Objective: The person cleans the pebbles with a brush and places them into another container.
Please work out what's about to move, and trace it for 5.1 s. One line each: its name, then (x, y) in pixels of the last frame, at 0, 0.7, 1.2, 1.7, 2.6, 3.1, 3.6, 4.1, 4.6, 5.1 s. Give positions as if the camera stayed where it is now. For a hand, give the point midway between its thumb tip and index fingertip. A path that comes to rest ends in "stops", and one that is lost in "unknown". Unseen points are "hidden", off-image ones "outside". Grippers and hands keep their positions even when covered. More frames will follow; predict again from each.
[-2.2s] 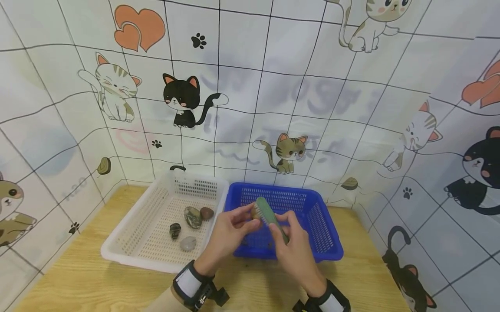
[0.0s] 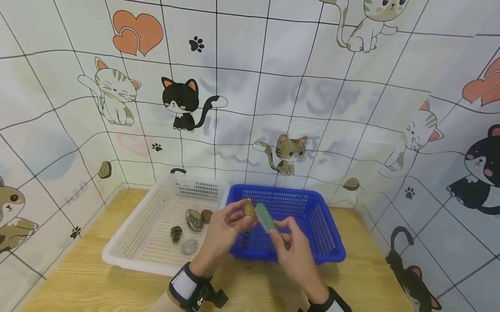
tan oval pebble: (249, 210) (252, 212) (253, 220) (255, 217) (250, 213) (252, 217) (251, 219) (248, 214) stops
left hand: (254, 210) (258, 214) (261, 221) (259, 217) (257, 213) (258, 215) (258, 216) (255, 213) (251, 211) (251, 211)

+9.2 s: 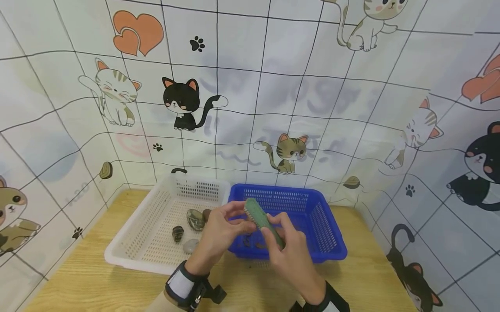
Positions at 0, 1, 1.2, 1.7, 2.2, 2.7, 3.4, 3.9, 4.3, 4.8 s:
green scrub brush: (259, 217) (276, 202) (283, 200) (282, 206) (281, 208) (284, 208) (287, 208) (291, 206) (290, 208) (294, 210)
tan oval pebble: (251, 217) (255, 213) (252, 209) (251, 206) (247, 204) (224, 200) (187, 203) hidden hidden hidden
left hand: (257, 214) (259, 213) (257, 210) (253, 205) (247, 204) (228, 203) (195, 208) (176, 224) (169, 231) (172, 227)
right hand: (268, 225) (284, 212) (290, 210) (291, 217) (289, 218) (292, 217) (296, 216) (299, 216) stops

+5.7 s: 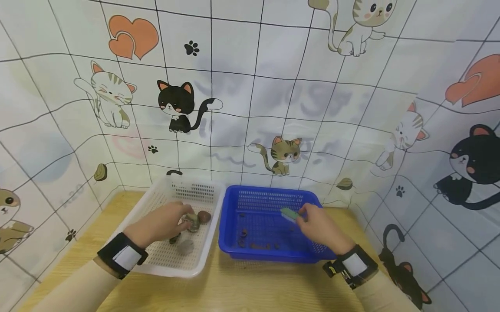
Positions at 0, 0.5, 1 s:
left hand: (195, 222) (202, 230) (202, 237)

